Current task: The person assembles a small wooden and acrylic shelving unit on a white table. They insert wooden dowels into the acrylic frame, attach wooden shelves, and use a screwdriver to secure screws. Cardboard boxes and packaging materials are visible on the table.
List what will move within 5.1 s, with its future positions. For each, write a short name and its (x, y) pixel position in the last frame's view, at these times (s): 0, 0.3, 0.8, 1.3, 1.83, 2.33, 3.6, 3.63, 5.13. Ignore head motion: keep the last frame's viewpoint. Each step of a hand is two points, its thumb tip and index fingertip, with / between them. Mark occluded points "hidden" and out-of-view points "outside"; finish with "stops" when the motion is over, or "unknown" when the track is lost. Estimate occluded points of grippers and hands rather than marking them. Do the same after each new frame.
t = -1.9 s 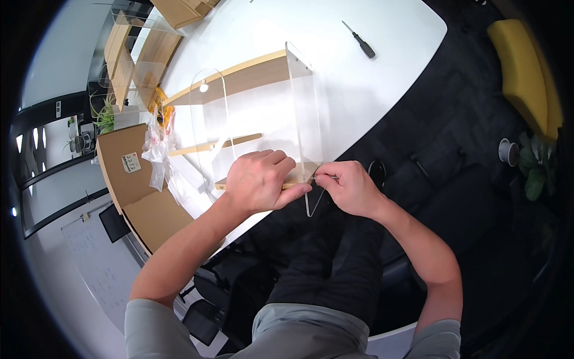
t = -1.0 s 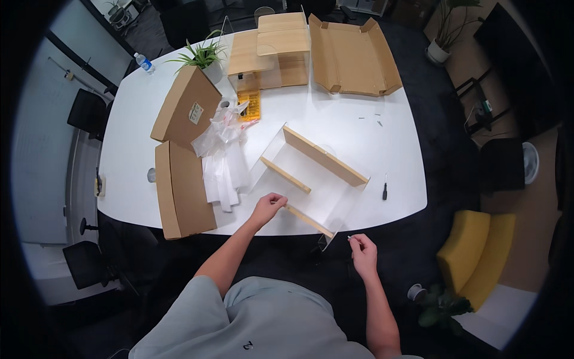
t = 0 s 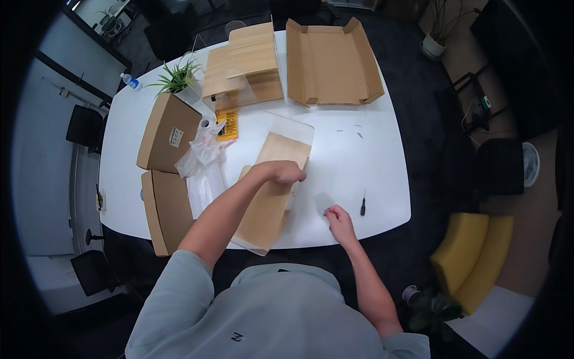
small metal screw: (325, 215) (315, 207) (315, 200) (313, 199) (311, 197) (309, 195) (305, 194) (306, 193) hidden
left hand: (302, 178)/(295, 181) (310, 181)/(300, 186) (298, 188)/(293, 188) (304, 192)/(302, 190) (303, 191)/(301, 190) (308, 185)/(298, 190) (310, 187)/(296, 192) (310, 187)/(295, 191) (282, 180)/(265, 183)
right hand: (325, 211)/(324, 214) (317, 206)/(315, 208) (316, 201)/(315, 203) (315, 198)/(314, 200) (315, 198)/(314, 197) (313, 196)/(312, 196) (307, 197)/(303, 203) (307, 197)/(303, 202) (346, 117)/(346, 106)

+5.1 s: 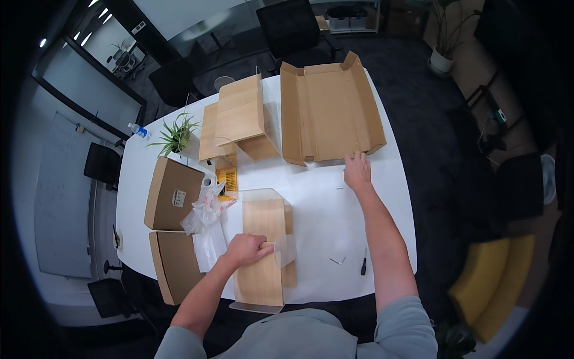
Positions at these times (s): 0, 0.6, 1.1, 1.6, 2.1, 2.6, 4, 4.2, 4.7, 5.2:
wooden shelf unit with clear acrylic sides: (264, 250) (263, 250) (266, 244) (233, 249) (314, 146) (304, 104) (285, 111) stops
open shallow cardboard tray: (331, 112) (333, 108) (371, 206) (342, 233) (336, 235) (336, 235) (336, 235) (341, 232) (284, 245) (279, 254)
left hand: (274, 248)/(259, 250) (273, 251)/(260, 250) (278, 241)/(264, 244) (237, 224)/(220, 237) (338, 85)/(320, 111) (316, 69)/(302, 81) (283, 226)/(274, 224) (297, 247)/(295, 249) (229, 268)/(231, 265) (243, 276)/(238, 261)
right hand: (346, 171)/(346, 159) (347, 156)/(344, 153) (375, 286)/(372, 283) (336, 308)/(338, 303) (348, 275)/(350, 267) (346, 303)/(349, 300) (391, 255)/(407, 246) (390, 251)/(396, 246) (345, 270)/(347, 267) (314, 269)/(317, 268)

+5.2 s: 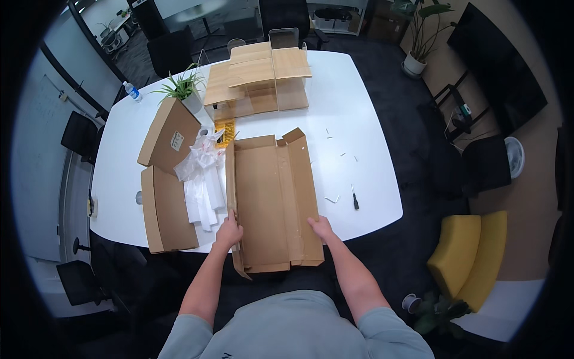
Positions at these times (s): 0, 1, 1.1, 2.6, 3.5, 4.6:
open shallow cardboard tray: (271, 203) (253, 193) (253, 193) (253, 193) (317, 169) (344, 154)
small metal screw: (356, 159) (346, 153) (349, 151) hidden hidden hidden
left hand: (236, 225)/(229, 211) (324, 145)/(319, 137) (324, 144)/(320, 135) (319, 167)/(318, 164) (283, 184)/(281, 187) (219, 167)/(210, 151)
right hand: (306, 216)/(307, 218) (344, 165)/(343, 162) (345, 164)/(344, 162) (323, 162)/(318, 164) (375, 168)/(379, 175) (331, 173)/(334, 177)

